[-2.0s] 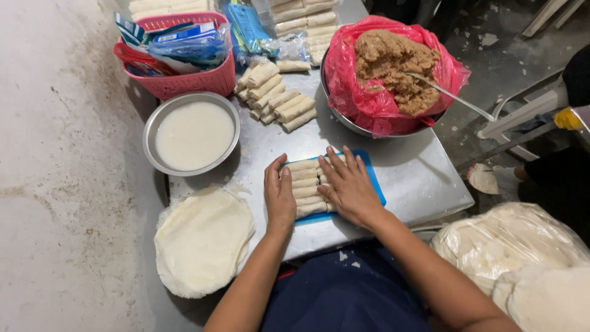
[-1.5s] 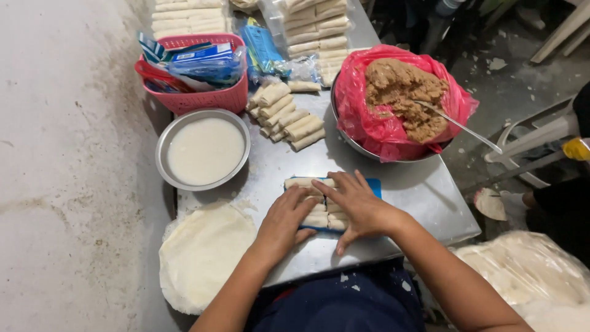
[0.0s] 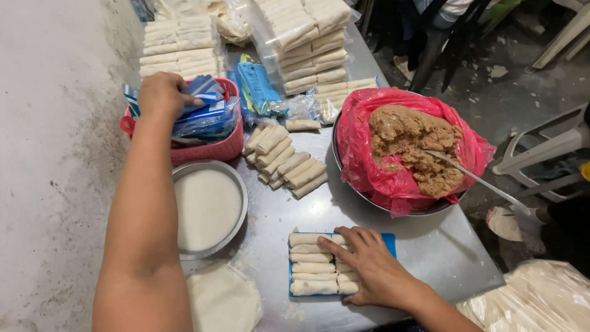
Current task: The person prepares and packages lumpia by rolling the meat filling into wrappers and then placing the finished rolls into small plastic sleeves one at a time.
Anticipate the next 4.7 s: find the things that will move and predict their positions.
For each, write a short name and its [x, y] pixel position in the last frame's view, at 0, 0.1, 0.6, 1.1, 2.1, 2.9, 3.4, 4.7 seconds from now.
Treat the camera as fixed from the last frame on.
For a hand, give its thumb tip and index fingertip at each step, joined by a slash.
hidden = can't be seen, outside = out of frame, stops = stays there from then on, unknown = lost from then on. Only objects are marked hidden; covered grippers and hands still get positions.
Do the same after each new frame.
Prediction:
blue plastic sheet: [343, 264] [343, 264] [343, 264] [344, 267] [423, 255] [447, 274] [436, 269] [436, 262]
batch of lumpia in two rows: [330, 264] [330, 264] [330, 264] [332, 266] [411, 248] [434, 267] [423, 264] [430, 256]
printed plastic sleeve: [199, 94] [202, 90] [185, 86] [186, 73] [325, 239] [328, 235] [317, 238] [322, 240]
left hand: [204, 104]/[186, 96] [206, 95]/[191, 95] [184, 82]/[176, 85] [182, 59]/[191, 51] [317, 221]/[313, 218] [352, 256]/[350, 255] [353, 250]/[347, 250] [343, 256]/[345, 255]
right hand: [345, 305]/[320, 240] [346, 305]/[321, 241] [346, 309]/[321, 243] [349, 306]/[320, 238] [411, 287]/[423, 225] [439, 306]/[443, 244] [427, 303]/[432, 240] [431, 293]/[445, 238]

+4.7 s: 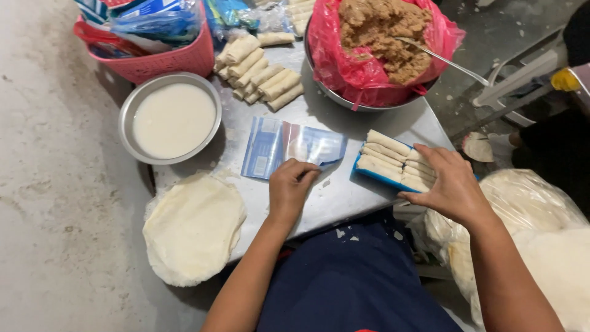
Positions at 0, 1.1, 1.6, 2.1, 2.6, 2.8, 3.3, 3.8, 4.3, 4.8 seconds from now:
blue plastic sheet: [406, 168] [392, 167] [383, 173] [379, 177] [361, 179] [354, 178] [330, 168] [330, 153] [318, 147] [314, 151]
batch of lumpia in two rows: [400, 163] [387, 162] [375, 169] [367, 173] [351, 173] [344, 174] [326, 161] [319, 140] [312, 133] [307, 139]
printed plastic sleeve: [293, 151] [298, 146] [302, 143] [299, 138] [293, 147] [287, 139] [299, 144] [304, 128] [308, 129] [301, 133]
left hand: [317, 172]/[319, 170] [319, 170]/[316, 169] [337, 161]/[324, 150] [328, 159]/[326, 158] [332, 160]/[332, 166] [326, 151]/[322, 157] [300, 170]/[281, 160] [285, 127]/[314, 119] [301, 128]/[334, 123] [271, 131]/[306, 125]
right hand: [401, 197]/[415, 146] [388, 197]/[394, 145] [379, 202]/[382, 152] [368, 204]/[376, 156] [349, 205]/[365, 151] [341, 203]/[357, 148] [327, 194]/[348, 137] [344, 186]/[399, 109] [347, 185]/[346, 200] [344, 186]/[343, 200]

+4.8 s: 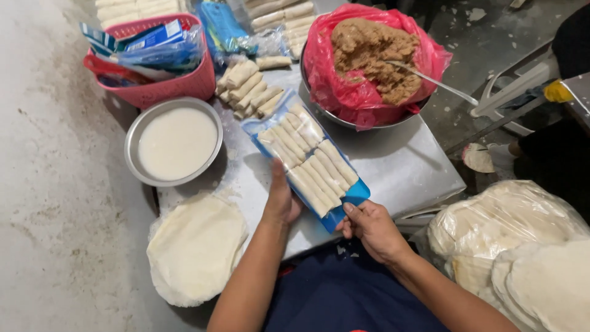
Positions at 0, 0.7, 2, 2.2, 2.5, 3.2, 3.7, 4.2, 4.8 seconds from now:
blue plastic sheet: [315, 170] [330, 179] [398, 93] [496, 147] [352, 203] [343, 197] [284, 196] [259, 156] [311, 177]
batch of lumpia in two rows: [308, 160] [319, 180] [332, 166] [322, 172] [270, 99] [306, 30] [302, 22] stops
printed plastic sleeve: [302, 154] [314, 180] [329, 169] [321, 174] [270, 99] [303, 32] [299, 24] stops
left hand: [273, 152]/[307, 145] [329, 187]/[313, 144] [337, 174]/[316, 143] [319, 157]/[317, 148] [271, 38]/[265, 47] [287, 36]/[277, 47] [177, 153]/[165, 115] [236, 248]/[223, 232] [255, 130]/[256, 125]
right hand: [346, 203]/[345, 217] [371, 154]/[363, 149] [479, 24]/[494, 13] [566, 79]/[557, 83] [406, 179]/[403, 172] [394, 183]/[395, 175] [319, 147]/[312, 140] [303, 185]/[304, 178] [362, 174]/[360, 163]

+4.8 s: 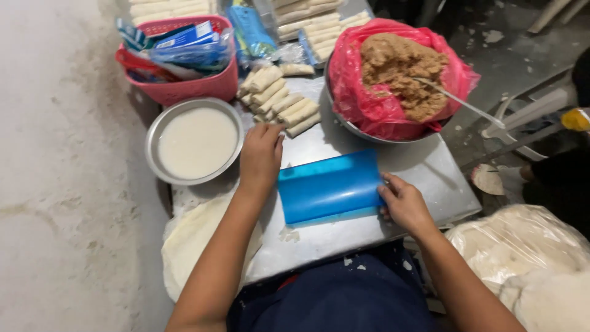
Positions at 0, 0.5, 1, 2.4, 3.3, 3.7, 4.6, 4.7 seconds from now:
blue plastic sheet: [330, 187] [337, 189] [345, 192] stops
pair of lumpia rolls: [301, 119] [312, 137] [330, 165] [305, 186] stops
lumpia roll: hidden [267, 79] [267, 79] [267, 79] [264, 79] [330, 165] [364, 173] [351, 156]
lumpia roll: [296, 70] [296, 70] [296, 70] [296, 70] [296, 70] [296, 70] [303, 81] [310, 120]
left hand: [280, 136]/[282, 131] [306, 149]/[300, 136] [323, 172]/[304, 138] [291, 146]/[290, 137] [258, 88]/[251, 79] [293, 125]/[289, 121] [296, 87]/[291, 76] [299, 121]/[298, 115]
right hand: [381, 188]/[378, 176] [356, 175]/[356, 152] [344, 161]/[341, 153] [316, 192]/[313, 177] [337, 196]/[332, 170] [337, 169]/[334, 157] [375, 177]/[373, 162] [358, 161]/[358, 148]

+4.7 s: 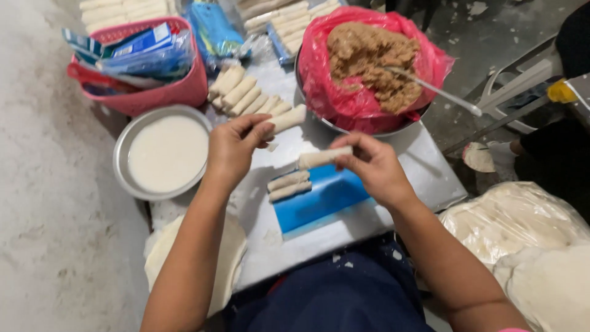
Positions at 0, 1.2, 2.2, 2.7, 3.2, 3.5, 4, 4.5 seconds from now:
lumpia roll: [325, 157] [297, 184] [299, 186] [292, 209] [296, 205] [297, 203] [297, 211] [297, 211]
lumpia roll: [283, 121] [298, 165] [294, 174] [292, 198] [295, 195] [296, 195] [294, 201] [294, 201]
pair of lumpia rolls: hidden hidden hidden [225, 81] [225, 81] [225, 81] [229, 81] [256, 98]
left hand: [272, 123]/[271, 116] [279, 162]/[285, 156] [293, 190]/[284, 161] [293, 187]/[290, 171] [301, 208]/[285, 170] [300, 207]/[289, 172] [248, 120]/[235, 92] [253, 114]/[246, 94]
right hand: [336, 160]/[334, 146] [316, 178]/[310, 163] [314, 177]/[308, 159] [303, 206]/[301, 182] [305, 206]/[302, 175] [306, 208]/[299, 177] [320, 206]/[318, 157] [327, 181]/[322, 168]

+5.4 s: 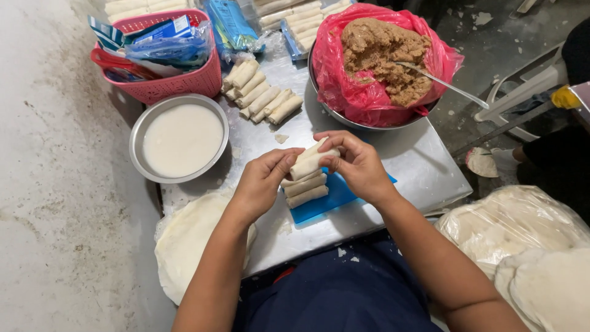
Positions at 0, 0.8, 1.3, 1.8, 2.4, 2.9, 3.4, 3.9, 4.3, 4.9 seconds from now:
pair of lumpia rolls: [301, 180] [305, 165] [300, 173] [292, 164] stops
lumpia roll: [307, 196] [310, 188] [305, 193] [297, 187] stops
lumpia roll: [305, 186] [309, 178] [303, 184] [295, 178] stops
pair of lumpia rolls: [313, 160] [321, 204] [310, 208] [305, 195] stops
lumpia roll: [285, 109] [285, 109] [285, 109] [285, 109] [322, 151] [336, 161] [323, 166] [337, 163] [329, 165] [329, 162]
lumpia roll: [277, 102] [277, 102] [277, 102] [277, 102] [277, 102] [289, 109] [317, 154] [334, 154] [327, 156] [329, 153]
lumpia roll: hidden hidden hidden hidden [281, 108] [281, 108] [281, 108] [281, 108] [281, 108] [295, 116]
left hand: [295, 153]/[302, 148] [308, 190]/[311, 165] [302, 192]/[282, 154] [283, 125]/[275, 110] [299, 144]/[304, 131] [283, 125]/[277, 109] [311, 174]/[310, 149] [308, 169]/[304, 153] [308, 174]/[313, 160] [292, 129]/[287, 123]
right hand: [320, 156]/[321, 149] [331, 209]/[326, 189] [326, 182]/[327, 161] [282, 210]/[286, 171] [325, 156]/[327, 136] [343, 165]/[344, 150] [328, 167]/[330, 151] [337, 165]/[335, 146] [333, 164]/[329, 154] [343, 157]/[341, 135]

